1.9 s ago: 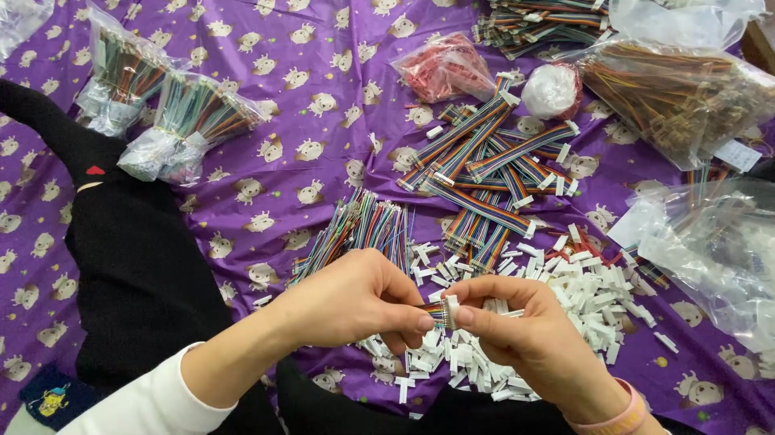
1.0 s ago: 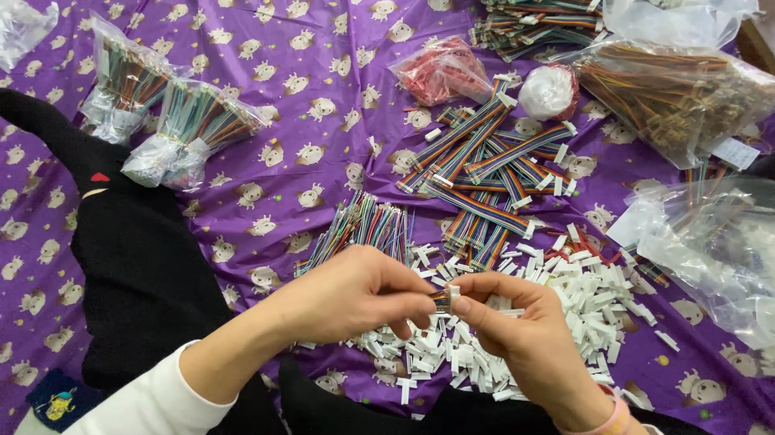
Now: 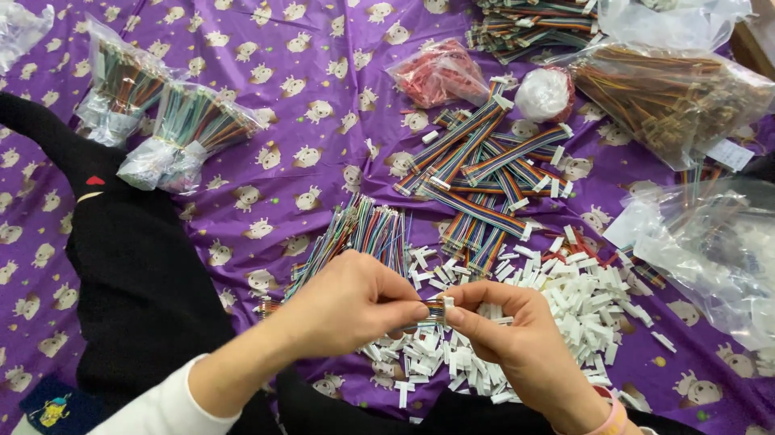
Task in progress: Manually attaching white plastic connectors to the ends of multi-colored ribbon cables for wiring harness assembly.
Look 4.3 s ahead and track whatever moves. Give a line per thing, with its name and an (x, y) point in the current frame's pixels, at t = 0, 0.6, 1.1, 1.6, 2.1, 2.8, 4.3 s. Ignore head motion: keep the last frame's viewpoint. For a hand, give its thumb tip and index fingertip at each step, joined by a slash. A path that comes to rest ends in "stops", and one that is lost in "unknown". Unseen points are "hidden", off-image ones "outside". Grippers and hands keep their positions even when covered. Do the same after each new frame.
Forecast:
rainbow ribbon cable: (426, 313) (418, 316) (424, 321) (438, 317) (441, 320) (440, 300) (438, 295)
white plastic connector: (448, 309) (456, 303) (450, 304) (452, 303) (445, 307) (459, 289) (463, 291)
left hand: (424, 312)/(408, 333) (423, 305)/(424, 298) (408, 295)/(402, 317) (432, 303)/(416, 317) (429, 302)/(414, 318) (438, 287)/(421, 292) (439, 278)/(437, 274)
right hand: (447, 312)/(441, 305) (456, 304)/(445, 297) (449, 308)/(443, 303) (451, 306)/(457, 305) (442, 313)/(450, 318) (459, 295)/(458, 291) (461, 293)/(462, 293)

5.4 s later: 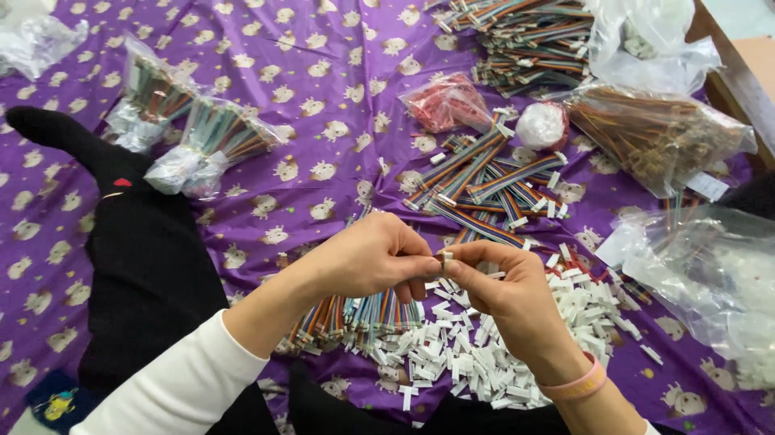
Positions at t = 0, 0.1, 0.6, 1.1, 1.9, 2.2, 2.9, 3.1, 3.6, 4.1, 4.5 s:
rainbow ribbon cable: (436, 262) (435, 268) (345, 246) (335, 248) (431, 226) (465, 171) stops
white plastic connector: (447, 260) (446, 266) (438, 258) (442, 238) (508, 213) (475, 121) stops
rainbow ribbon cable: hidden hidden hidden hidden hidden hidden (406, 258) (442, 237) (458, 208) (444, 199) (433, 201)
left hand: (442, 267)/(427, 294) (441, 271)/(427, 298) (426, 255)/(402, 265) (432, 245)/(423, 250) (424, 238)/(410, 253) (433, 242)/(420, 236) (406, 244)/(398, 257) (420, 251)/(392, 266) (457, 243)/(479, 245) (459, 249)/(478, 249) (449, 229)/(463, 235)
right hand: (444, 265)/(441, 261) (443, 269)/(443, 265) (445, 260)/(439, 247) (447, 250)/(441, 240) (522, 229)/(515, 220) (591, 198)/(551, 214) (404, 297)/(440, 315) (465, 268)/(476, 286) (451, 258)/(461, 295) (449, 271)/(461, 300) (430, 284)/(446, 310)

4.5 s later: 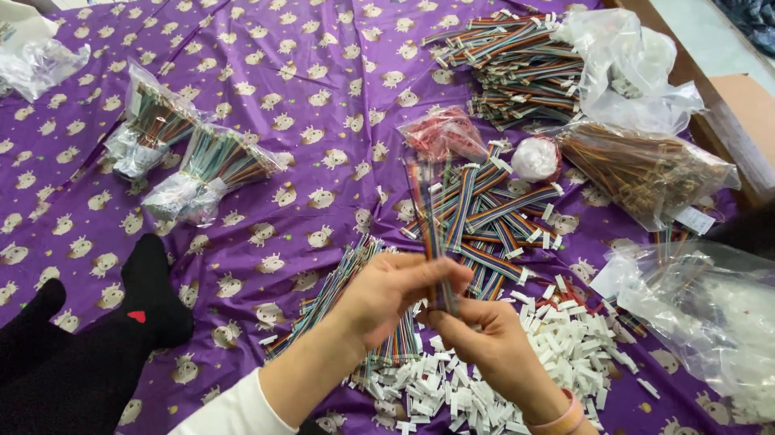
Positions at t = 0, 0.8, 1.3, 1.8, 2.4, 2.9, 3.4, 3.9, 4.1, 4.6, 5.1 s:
rainbow ribbon cable: (434, 236) (435, 344) (433, 345) (431, 341) (427, 351) (423, 349) (427, 347) (455, 278) (445, 286) (398, 320) (417, 335)
white plastic connector: hidden hidden hidden hidden hidden hidden hidden hidden (473, 296) (466, 294) (458, 305)
handful of white connectors: hidden hidden hidden hidden hidden hidden hidden (500, 324) (476, 314) (491, 326) (492, 346)
left hand: (450, 266)/(463, 272) (489, 315)/(495, 320) (483, 311)/(492, 312) (480, 309)/(493, 308) (481, 322)/(464, 337) (479, 320)/(476, 333) (481, 318)/(485, 332) (464, 292)/(469, 305) (455, 299)/(459, 310) (453, 315)/(446, 330) (465, 337)/(462, 347)
right hand: (430, 319)/(446, 346) (494, 277)/(487, 297) (481, 281)/(479, 298) (483, 284)/(499, 324) (489, 289)/(460, 294) (480, 281)/(456, 289) (475, 283)/(464, 290) (506, 258)/(465, 263) (481, 296)/(462, 281) (473, 294)/(446, 291) (469, 294)/(474, 299)

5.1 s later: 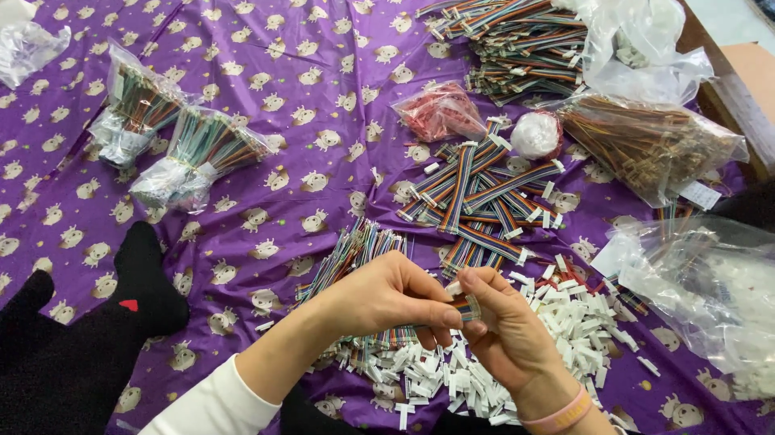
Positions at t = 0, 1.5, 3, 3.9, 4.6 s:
rainbow ribbon cable: (412, 320) (382, 310) (425, 302) (428, 287) (407, 306)
handful of white connectors: (489, 329) (501, 295) (488, 298) (491, 297) (502, 322)
left hand: (459, 321)/(456, 331) (435, 308)/(429, 321) (431, 312)/(423, 323) (429, 295)/(424, 311) (443, 277)/(394, 294)
right hand: (465, 277)/(470, 282) (457, 303)/(448, 285) (449, 303)/(443, 285) (449, 295)/(445, 280) (459, 293)/(452, 280)

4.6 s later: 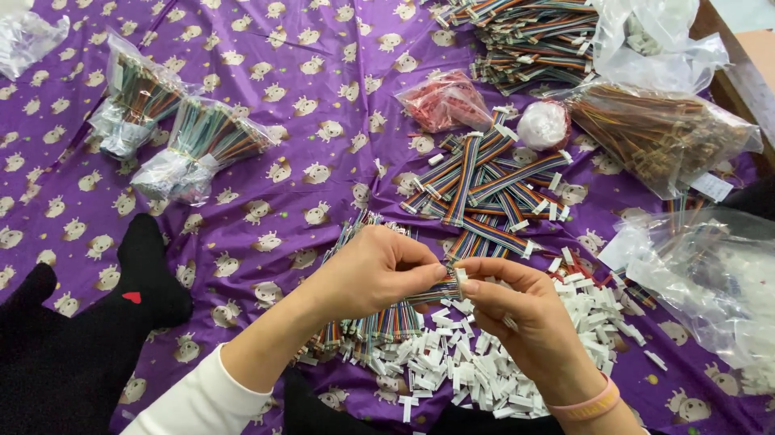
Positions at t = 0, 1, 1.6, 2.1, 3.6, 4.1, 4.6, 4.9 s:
rainbow ribbon cable: (409, 300) (421, 290) (396, 309) (440, 282) (377, 274) (424, 242) (474, 175) (474, 175)
white plastic connector: (461, 282) (455, 285) (458, 286) (458, 282) (460, 276) (487, 243) (482, 125) (482, 125)
left hand: (447, 270)/(397, 288) (440, 277)/(434, 295) (438, 283)/(402, 306) (448, 279)/(435, 308) (441, 280)/(426, 286) (412, 256)/(403, 270) (371, 286)/(357, 290) (413, 274)/(389, 283)
right hand: (463, 287)/(456, 273) (453, 290)/(451, 275) (460, 293)/(451, 279) (453, 287)/(449, 278) (461, 282)/(457, 265) (516, 241)/(521, 228) (436, 291)/(437, 320) (393, 321)/(392, 332)

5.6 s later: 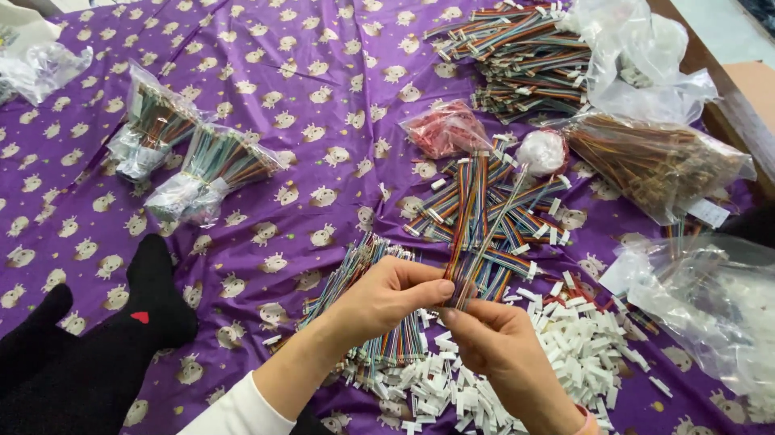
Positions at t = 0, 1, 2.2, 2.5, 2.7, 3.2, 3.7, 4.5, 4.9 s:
rainbow ribbon cable: (475, 242) (434, 238) (450, 352) (448, 363) (446, 363) (419, 344) (415, 340) (413, 346) (448, 290)
left hand: (453, 287)/(473, 293) (458, 270)/(474, 275) (481, 330)/(495, 335) (481, 347)/(493, 353) (483, 333)/(492, 349) (475, 309)/(482, 317) (472, 303)/(480, 307) (478, 314)/(481, 328) (449, 299)/(448, 314)
right hand: (445, 313)/(463, 340) (448, 321)/(471, 346) (474, 304)/(457, 301) (468, 308)/(449, 311) (467, 298)/(467, 320) (484, 286)/(491, 321) (483, 293)/(471, 278) (485, 283)/(470, 284) (485, 295)/(462, 282)

